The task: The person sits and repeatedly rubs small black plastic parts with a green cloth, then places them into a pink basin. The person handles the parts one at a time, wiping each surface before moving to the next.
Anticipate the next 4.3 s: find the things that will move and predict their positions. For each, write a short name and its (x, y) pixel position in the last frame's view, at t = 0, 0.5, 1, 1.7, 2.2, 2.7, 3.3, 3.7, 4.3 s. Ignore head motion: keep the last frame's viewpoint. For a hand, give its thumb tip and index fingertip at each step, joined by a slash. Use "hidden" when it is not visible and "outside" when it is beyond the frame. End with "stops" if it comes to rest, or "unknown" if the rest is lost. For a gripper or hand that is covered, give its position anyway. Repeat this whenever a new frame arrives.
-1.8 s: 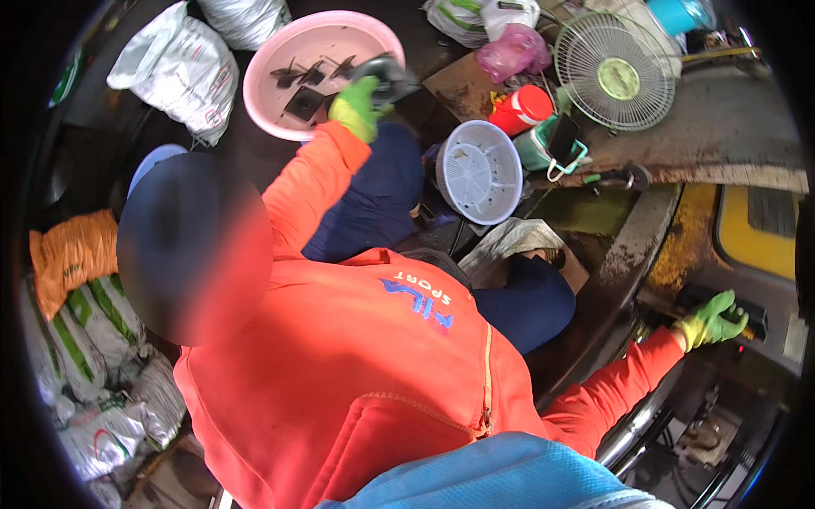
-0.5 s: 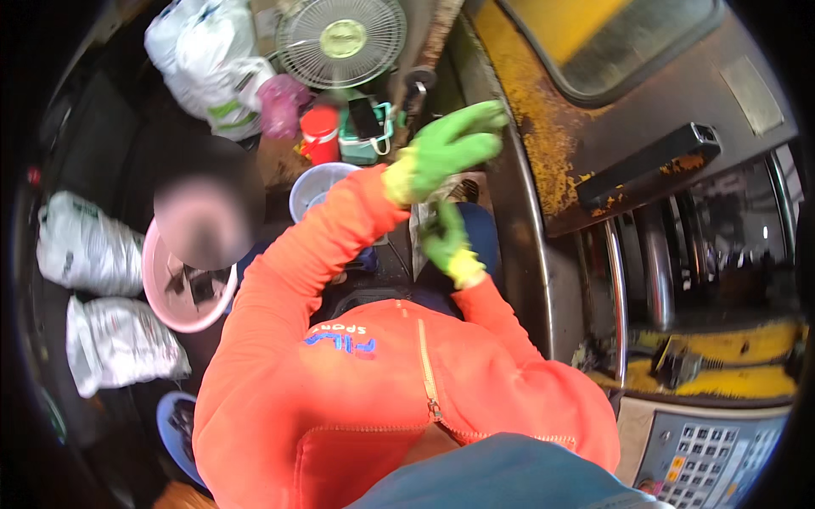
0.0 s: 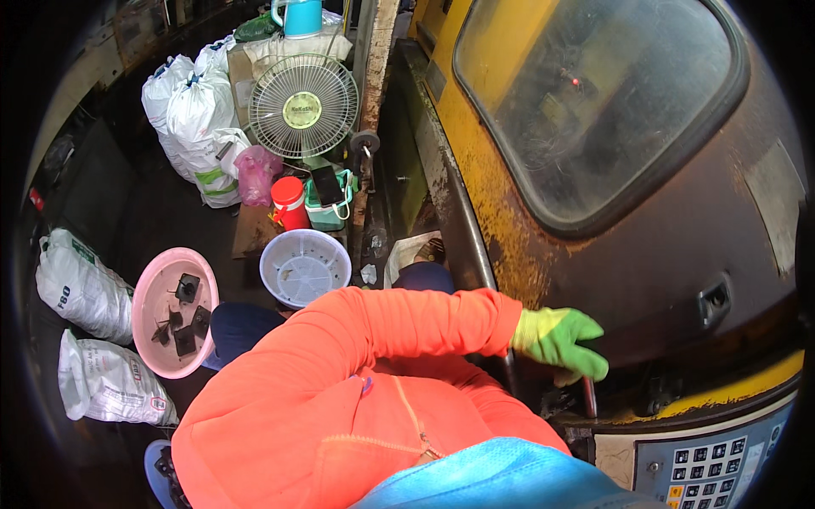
yellow sliding machine door with window: (605, 172) (636, 232) (629, 228) (616, 240) (612, 249) (616, 243) (614, 241) (471, 236) (471, 236)
green rubber work glove: (381, 316) (371, 314) (360, 311) (357, 314) (357, 313) (360, 314) hidden hidden (329, 251)
left hand: (597, 373)/(570, 372) (603, 442)/(583, 419) (605, 443)/(595, 411) (606, 433)/(585, 409) (613, 415)/(602, 421) (608, 412)/(595, 422) (607, 411)/(593, 420) (547, 385)/(571, 353) (306, 222)/(309, 225)
right hand: (484, 338)/(477, 310) (544, 366)/(547, 341) (548, 369)/(551, 344) (558, 373)/(562, 348) (560, 376)/(565, 350) (562, 378)/(568, 353) unknown

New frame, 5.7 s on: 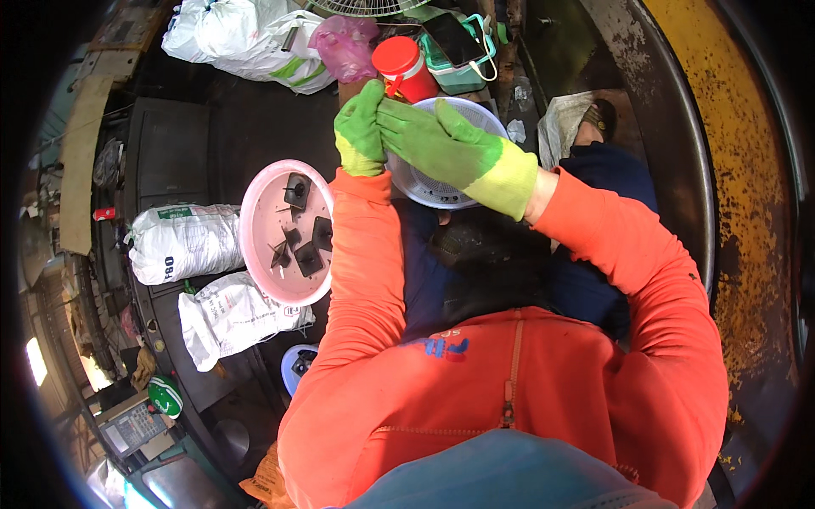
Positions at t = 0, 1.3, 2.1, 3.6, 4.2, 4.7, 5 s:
lavender plastic strainer basket: (448, 155) (448, 155) (429, 128) (455, 148) (447, 145) stops
green rubber work glove: (456, 150) (477, 113) (521, 95) (499, 96) (500, 103) (491, 128) (499, 118)
left hand: (374, 89)/(385, 95) (456, 88)/(479, 92) (371, 145)/(358, 128) (444, 140)/(411, 109) (463, 158)/(443, 127) (484, 166)/(470, 146) (509, 179)/(501, 158)
right hand: (439, 145)/(397, 128) (494, 124)/(486, 88) (522, 62)/(511, 48) (499, 85)/(490, 59) (494, 147)/(477, 114) (514, 145)/(489, 113) (611, 136)/(612, 107)

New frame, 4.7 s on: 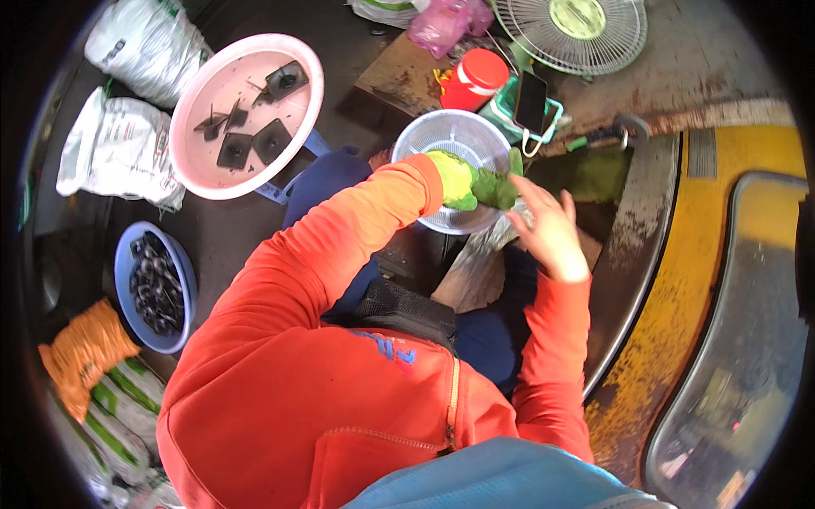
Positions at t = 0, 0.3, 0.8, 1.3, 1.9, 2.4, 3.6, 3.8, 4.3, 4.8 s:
left hand: (472, 209)/(470, 183) (474, 230)/(477, 210) (476, 238)/(479, 220) (479, 238)/(479, 226) (468, 249)/(464, 237) (465, 230)/(459, 217) (289, 55)/(280, 47) (368, 33)/(372, 16) (514, 259)/(529, 240) (476, 127)/(509, 134)
right hand: (512, 217)/(517, 180) (574, 266)/(589, 249) (533, 322)/(575, 305) (558, 282)/(582, 268) (489, 269)/(490, 242) (492, 267)/(490, 221) (494, 260)/(492, 217) (492, 254)/(490, 214) (460, 274)/(456, 236) (474, 194)/(511, 143)

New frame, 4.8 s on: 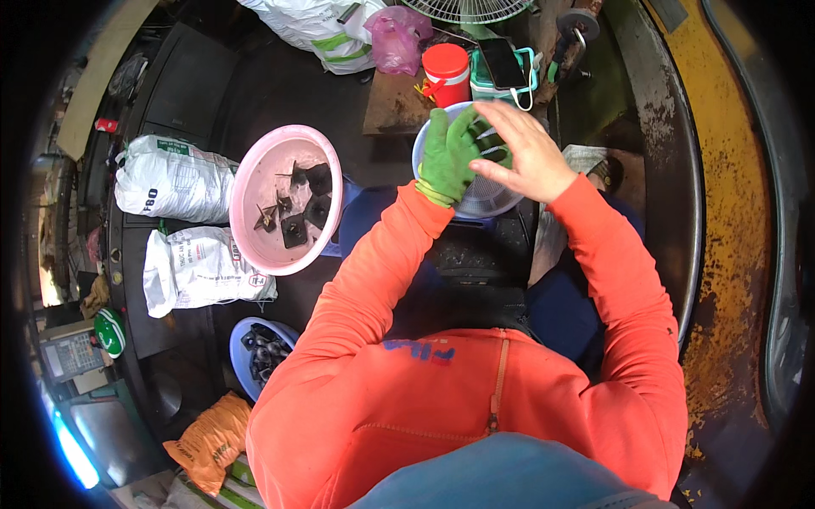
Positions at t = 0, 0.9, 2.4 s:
left hand: (445, 116)/(481, 103) (488, 141)/(484, 114) (447, 108)/(472, 118)
right hand: (472, 171)/(476, 110) (459, 117)/(499, 101) (748, 397)/(715, 407)

